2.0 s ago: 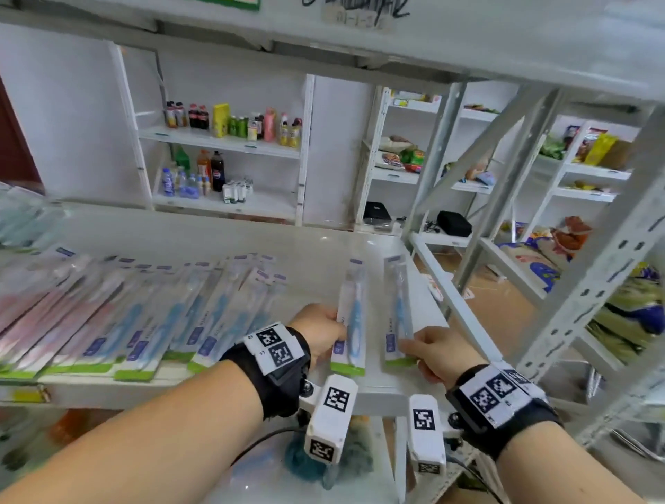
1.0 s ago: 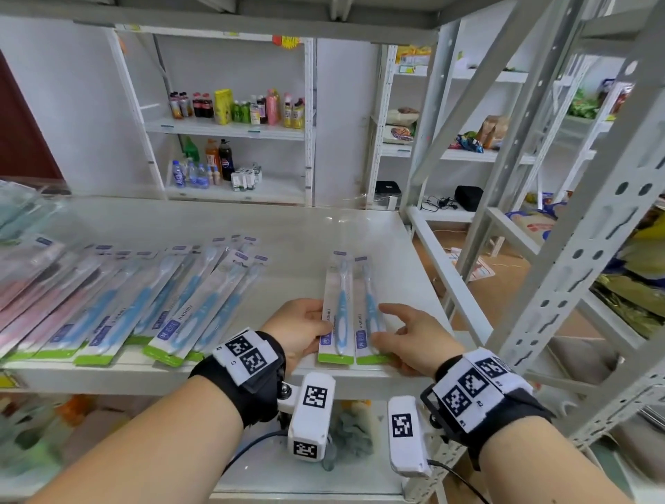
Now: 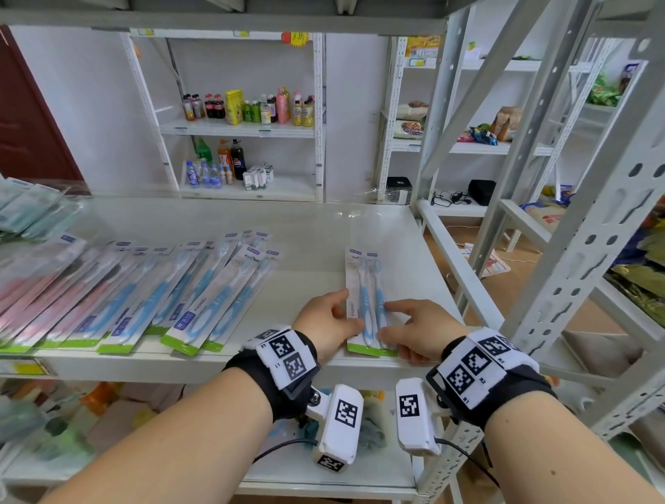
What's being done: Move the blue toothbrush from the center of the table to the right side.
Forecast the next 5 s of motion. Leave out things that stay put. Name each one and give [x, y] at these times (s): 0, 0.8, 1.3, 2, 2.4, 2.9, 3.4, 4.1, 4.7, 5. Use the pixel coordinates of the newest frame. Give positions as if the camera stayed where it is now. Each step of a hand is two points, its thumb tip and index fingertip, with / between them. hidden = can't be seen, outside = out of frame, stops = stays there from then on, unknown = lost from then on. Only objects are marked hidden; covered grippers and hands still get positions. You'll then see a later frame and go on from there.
packaged blue toothbrush: [379, 304] [371, 287] stops
packaged blue toothbrush: [362, 302] [347, 286] stops
packaged blue toothbrush: [148, 300] [148, 300] [148, 300] [154, 287] [152, 261] [251, 255] [310, 282] [319, 296] [328, 285] [334, 279]
packaged blue toothbrush: [212, 302] [212, 302] [212, 302] [221, 292] [250, 281] [324, 274] [336, 289] [341, 298] stops
left hand: [364, 318]/[348, 288] [337, 308]/[340, 284] [148, 284]/[155, 273] [152, 327]/[135, 305] [146, 288]/[140, 268] [241, 278]/[234, 252] [306, 300]/[292, 279] [320, 313]/[325, 308] [344, 358]/[346, 291] [339, 354]/[351, 300]
right hand: [375, 334]/[382, 299] [378, 312]/[385, 293] [214, 296]/[241, 294] [191, 322]/[216, 319] [235, 297]/[266, 275] [310, 301]/[338, 279] [329, 316]/[352, 294] [362, 313]/[376, 291] [347, 332]/[368, 298] [346, 332]/[368, 298]

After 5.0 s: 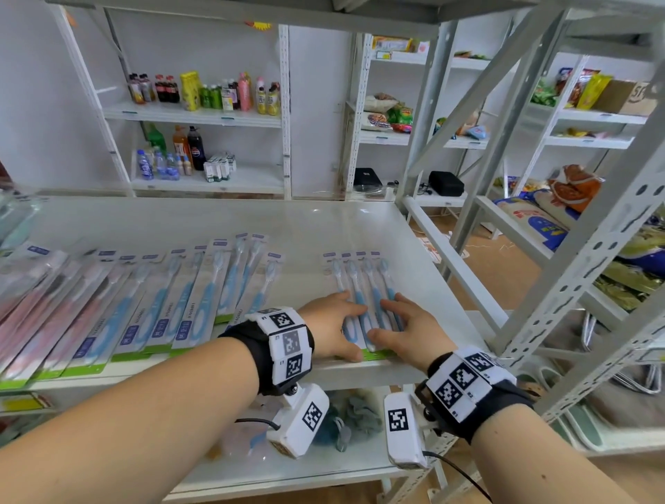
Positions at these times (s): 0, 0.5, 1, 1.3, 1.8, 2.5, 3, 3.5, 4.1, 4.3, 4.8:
packaged blue toothbrush: [203, 297] [203, 297] [203, 297] [203, 297] [198, 299] [197, 291] [190, 282] [291, 284] [309, 299] stops
packaged blue toothbrush: hidden hidden hidden hidden [225, 273] [217, 272] [259, 252] [321, 296] [321, 295] [320, 299] [327, 289]
left hand: [365, 355]/[367, 301] [375, 351]/[381, 304] [366, 334]/[362, 287] [278, 297]/[285, 267] [202, 318]/[180, 300] [207, 330]/[185, 311] [169, 285]/[174, 293] [282, 308]/[286, 310] [301, 321]/[304, 308] [307, 321]/[303, 302] [311, 319]/[304, 313]
right hand: [368, 333]/[380, 297] [378, 331]/[389, 300] [372, 314]/[383, 285] [311, 296]/[323, 273] [226, 298]/[249, 304] [221, 301]/[239, 302] [277, 283]/[282, 284] [332, 320]/[337, 282] [329, 329]/[336, 304] [324, 333]/[336, 315] [371, 309]/[376, 287]

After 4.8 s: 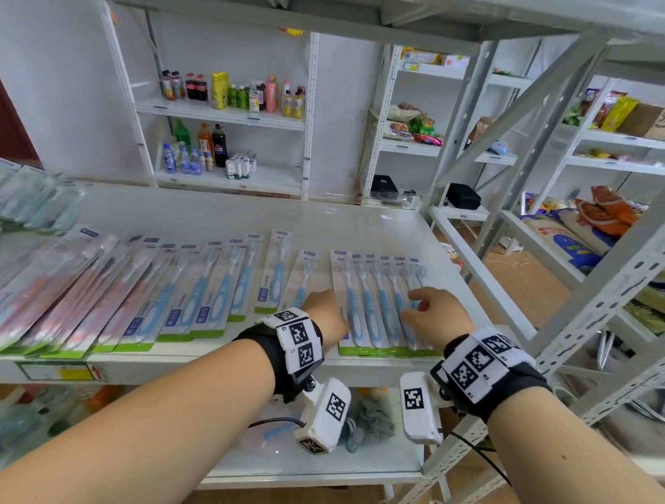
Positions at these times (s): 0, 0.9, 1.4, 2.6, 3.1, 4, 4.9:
packaged blue toothbrush: [346, 301] [361, 299] stops
packaged blue toothbrush: [187, 295] [187, 295] [187, 295] [213, 286] [226, 239] [347, 302] [348, 304]
packaged blue toothbrush: [301, 283] [301, 283] [301, 283] [309, 288] [377, 243] [444, 281] [427, 300]
left hand: [345, 317]/[336, 311] [399, 347]/[388, 298] [333, 295]/[331, 279] [225, 312]/[199, 307] [214, 254]/[213, 272] [338, 311]/[340, 309] [340, 312]/[333, 295]
right hand: [403, 312]/[407, 291] [403, 330]/[421, 304] [353, 294]/[363, 284] [299, 319]/[327, 314] [373, 267]/[381, 287] [454, 308]/[449, 310] [444, 316]/[441, 311]

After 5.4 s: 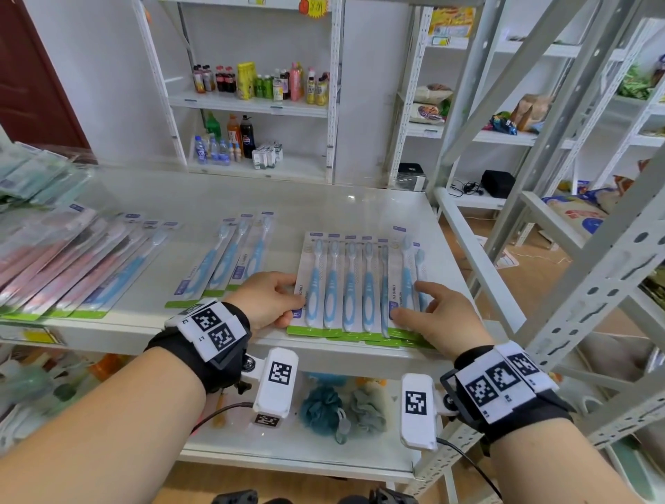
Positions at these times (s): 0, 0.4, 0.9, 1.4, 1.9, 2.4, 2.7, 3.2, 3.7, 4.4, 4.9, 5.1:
packaged blue toothbrush: [311, 285] [310, 286] [315, 242] stops
packaged blue toothbrush: [203, 265] [203, 265] [203, 265] [203, 265] [190, 252] [189, 249] [209, 217] [301, 230] [369, 268] [388, 280] [387, 276] [386, 275]
packaged blue toothbrush: [256, 250] [256, 250] [256, 250] [256, 250] [252, 248] [256, 241] [275, 216] [377, 232] [423, 249] [434, 257] [392, 253] [370, 263]
left hand: [305, 296]/[310, 279] [304, 300]/[301, 276] [295, 296]/[294, 271] [205, 283]/[191, 275] [187, 282]/[163, 277] [178, 261]/[159, 268] [197, 235]/[200, 243] [287, 250]/[291, 253] [352, 286]/[361, 284] [379, 299]/[379, 301] [383, 257]/[384, 258] [356, 265]/[355, 261]
right hand: [391, 307]/[413, 276] [395, 308]/[414, 275] [403, 284]/[421, 267] [246, 261]/[262, 270] [230, 278]/[258, 271] [246, 265]/[271, 268] [267, 250]/[276, 254] [369, 271]/[383, 261] [416, 290]/[427, 274] [429, 297]/[439, 282] [393, 295]/[404, 274] [416, 283]/[419, 268]

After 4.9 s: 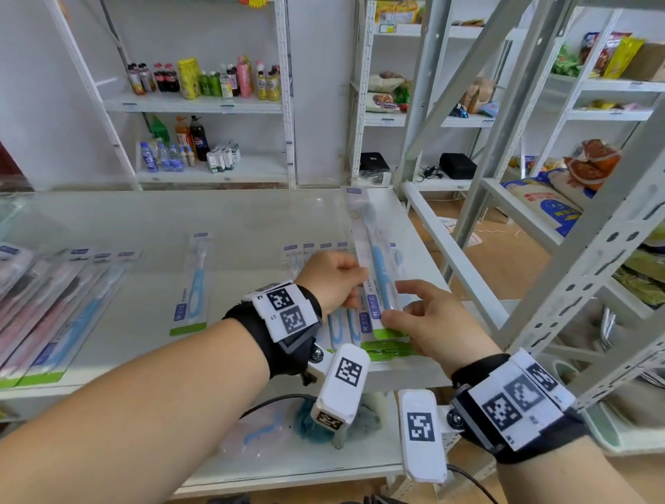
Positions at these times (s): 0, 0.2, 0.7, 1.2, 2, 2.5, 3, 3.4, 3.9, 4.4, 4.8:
packaged blue toothbrush: [373, 265] [351, 276] [352, 286] stops
packaged blue toothbrush: [78, 322] [78, 322] [78, 322] [78, 322] [78, 322] [70, 288] [100, 302] [107, 302] [177, 261] [315, 279] [334, 284]
packaged blue toothbrush: [193, 285] [193, 285] [193, 285] [193, 285] [193, 285] [187, 282] [191, 277] [201, 276] [295, 213] [413, 229] [403, 235]
left hand: [364, 269]/[365, 268] [338, 279]/[336, 274] [340, 288]/[342, 290] [342, 290]/[343, 295] [184, 285]/[189, 272] [112, 317]/[116, 301] [113, 342]/[106, 322] [122, 342]/[99, 330] [171, 276]/[162, 287] [305, 294]/[304, 299] [323, 297]/[324, 301]
right hand: [380, 308]/[387, 284] [400, 292]/[401, 275] [367, 310]/[376, 273] [371, 312]/[373, 276] [244, 290]/[252, 260] [168, 324]/[213, 304] [200, 317]/[226, 308] [199, 311]/[229, 298] [302, 253]/[296, 261] [414, 272]/[407, 272] [409, 273]/[402, 282]

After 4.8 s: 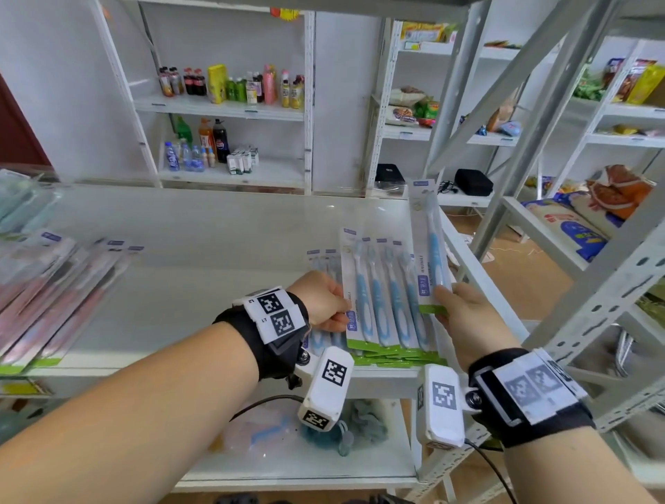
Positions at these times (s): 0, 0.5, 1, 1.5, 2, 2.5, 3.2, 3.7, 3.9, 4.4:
packaged blue toothbrush: [428, 247] [421, 255] [417, 250] [362, 242] [322, 284] [336, 291] stops
left hand: [346, 302]/[347, 305] [347, 307]/[347, 313] [361, 277]/[360, 271] [357, 257]/[358, 264] [314, 293]/[318, 294] [332, 296]/[331, 294] [324, 294]/[314, 270] [343, 319]/[337, 294] [348, 322]/[337, 294] [363, 340]/[354, 288]
right hand: [433, 284]/[425, 292] [428, 288]/[423, 296] [425, 285]/[420, 292] [387, 289]/[378, 290] [413, 293]/[417, 277] [407, 304]/[413, 281] [414, 314]/[419, 286] [413, 321]/[408, 298] [410, 326]/[409, 297] [396, 329]/[405, 289]

